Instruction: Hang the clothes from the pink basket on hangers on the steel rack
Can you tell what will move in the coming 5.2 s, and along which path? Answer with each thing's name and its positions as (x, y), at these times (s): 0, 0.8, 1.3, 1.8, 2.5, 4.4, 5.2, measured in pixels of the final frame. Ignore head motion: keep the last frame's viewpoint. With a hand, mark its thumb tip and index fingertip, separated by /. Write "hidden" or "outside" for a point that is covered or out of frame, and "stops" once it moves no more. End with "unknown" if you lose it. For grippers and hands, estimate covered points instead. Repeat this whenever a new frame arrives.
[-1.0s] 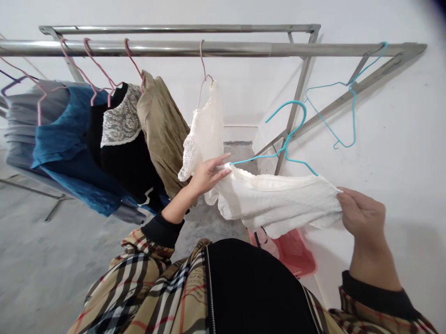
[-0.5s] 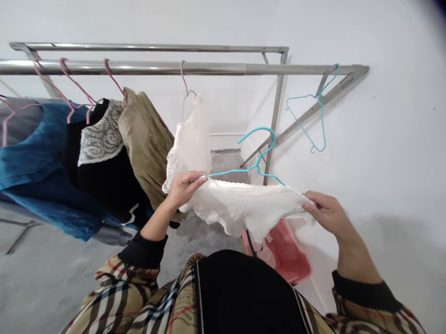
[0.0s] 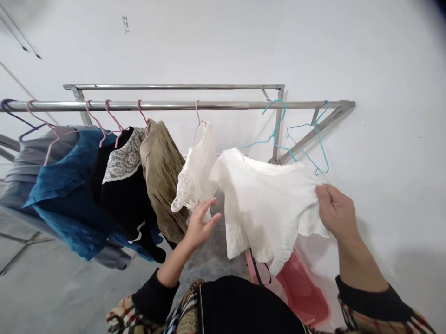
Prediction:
plain white top: (268, 202) (243, 171) (238, 174) stops
teal wire hanger: (273, 139) (232, 128) stops
white top with blue trim: (268, 278) (268, 278) (268, 278) (268, 278) (277, 234) (235, 248) (236, 234)
left hand: (218, 214)/(216, 198) (230, 237)/(232, 232) (240, 247)/(242, 247) (244, 267)/(245, 267) (236, 270)/(236, 270) unknown
right hand: (317, 187)/(316, 199) (247, 164)/(245, 161) (280, 239)/(278, 238) (266, 282)/(267, 279) (264, 263)/(264, 266) (255, 217)/(253, 211) (242, 212)/(239, 205)

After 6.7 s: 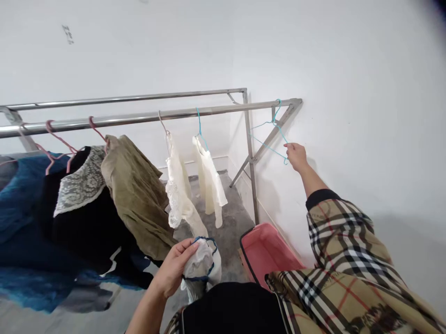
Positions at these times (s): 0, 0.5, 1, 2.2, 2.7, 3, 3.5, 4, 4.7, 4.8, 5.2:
white top with blue trim: (202, 263) (206, 252) (203, 239) (217, 254) (219, 256) (217, 256) (217, 240) (213, 244) (221, 239) (225, 239) (232, 235)
teal wire hanger: (274, 128) (285, 155) hidden (245, 237) (256, 250) (245, 249) (207, 229) (200, 229) (220, 215) (230, 207) (230, 210)
left hand: (203, 243)/(204, 248) (201, 233)/(205, 229) (191, 218)/(200, 219) (205, 250)/(211, 243) (212, 255)/(221, 249) (201, 257)/(209, 249) (176, 247)/(181, 242) (178, 247)/(182, 244) (183, 236)/(186, 232) (177, 233)/(180, 229) (204, 224)/(199, 216)
right hand: (288, 146)/(284, 146) (291, 198)/(287, 200) unknown

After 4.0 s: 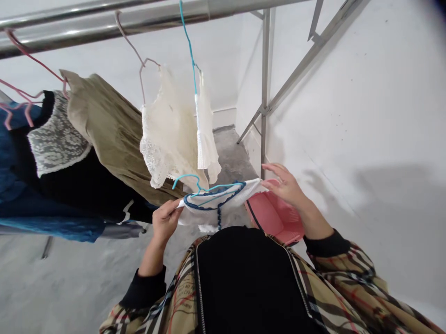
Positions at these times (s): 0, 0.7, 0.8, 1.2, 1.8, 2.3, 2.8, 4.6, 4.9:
white top with blue trim: (217, 202) (227, 199) (232, 199) (242, 197) (245, 199) (247, 201) (280, 196) (209, 138) (209, 138)
teal wire hanger: (202, 190) (227, 176) (239, 167) (244, 170) (243, 172) (247, 168) (282, 133) (263, 53) (263, 53)
black top with white lace: (70, 162) (70, 162) (70, 162) (70, 162) (70, 162) (70, 162) (70, 162) (133, 166) (134, 166)
plain black top: (22, 156) (22, 156) (22, 156) (22, 156) (22, 156) (22, 156) (22, 156) (22, 156) (58, 182)
left hand: (182, 204)/(187, 201) (185, 195)/(189, 191) (179, 192)/(183, 188) (206, 184)/(200, 176) (201, 188)/(205, 183) (194, 187)/(200, 187) (195, 190)/(197, 184) (108, 169)/(100, 158) (54, 166)/(29, 152)
right hand: (260, 186)/(257, 171) (266, 183)/(259, 182) (274, 180)/(267, 179) (282, 183)/(275, 182) (283, 188)/(275, 185) (291, 191)/(285, 187) (349, 163)/(346, 166) unknown

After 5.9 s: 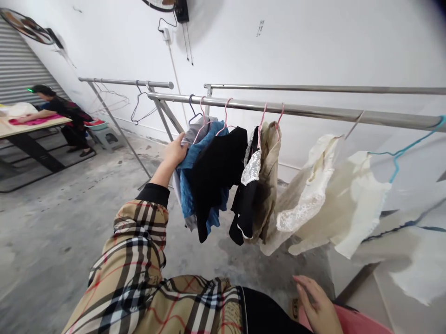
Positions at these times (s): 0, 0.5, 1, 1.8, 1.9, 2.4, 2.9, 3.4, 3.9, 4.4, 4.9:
white top with blue trim: (415, 243) (415, 243) (415, 243) (415, 243) (415, 243) (415, 243) (415, 243) (415, 243) outside (413, 239) (399, 230)
teal wire hanger: outside outside outside outside outside outside outside outside outside outside (430, 159)
cream lace top: (307, 199) (307, 199) (307, 199) (307, 199) (307, 199) (307, 199) (307, 199) (319, 197) (321, 198) (328, 207) (321, 201)
pale pink hanger: (345, 137) (345, 137) (345, 137) (345, 137) (345, 137) (345, 137) (345, 137) (349, 134) (351, 134) (359, 138) (347, 134)
black top with white lace: (249, 186) (249, 186) (249, 186) (241, 171) (241, 169) (249, 172) (280, 186) stops
gray garment: (192, 137) (180, 147) (183, 139) stops
khaki garment: (269, 176) (269, 176) (269, 176) (269, 176) (269, 176) (269, 176) (284, 177) (308, 180) stops
left hand: (187, 144)/(183, 133) (174, 138)/(171, 131) (191, 148)/(193, 136) (234, 168)/(242, 158) (230, 165)/(239, 156) (255, 170)/(249, 158) (277, 180)/(271, 162) (322, 207)/(307, 182) (321, 212)/(315, 190) (338, 217)/(312, 185) (345, 196)/(331, 169)
right hand: (298, 288)/(292, 280) (293, 291)/(287, 283) (284, 286)/(277, 280) (287, 301)/(277, 294) (288, 302)/(279, 296) (305, 308)/(293, 300) (361, 314)/(345, 301) outside outside (422, 200)/(426, 176) (416, 198)/(415, 173)

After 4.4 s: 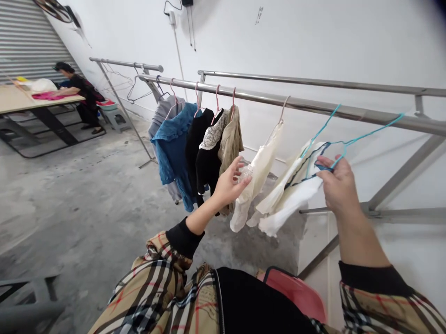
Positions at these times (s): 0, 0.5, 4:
plain white top: (279, 190) (279, 190) (269, 185)
teal wire hanger: (311, 142) (311, 142) (299, 131)
white top with blue trim: (296, 197) (291, 191) (295, 300)
teal wire hanger: (346, 146) (324, 140) (307, 133)
cream lace top: (256, 176) (256, 173) (253, 161)
left hand: (250, 179)/(241, 155) (263, 166)/(262, 146) (285, 166)/(275, 170)
right hand: (316, 172)/(329, 155) (312, 170)/(319, 152) unknown

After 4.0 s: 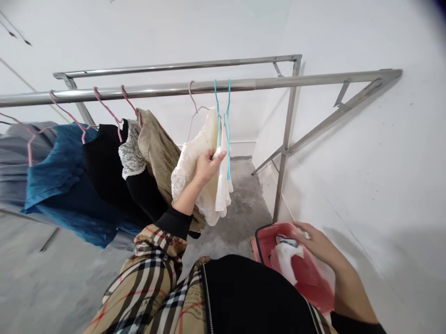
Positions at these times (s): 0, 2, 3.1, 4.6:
plain white top: (222, 176) (238, 261) stops
teal wire hanger: (219, 116) (196, 116) stops
cream lace top: (195, 162) (201, 152) (206, 181) (205, 172)
left hand: (225, 152)/(219, 160) (221, 169)/(215, 171) (204, 186)/(202, 181) (201, 189)/(204, 187)

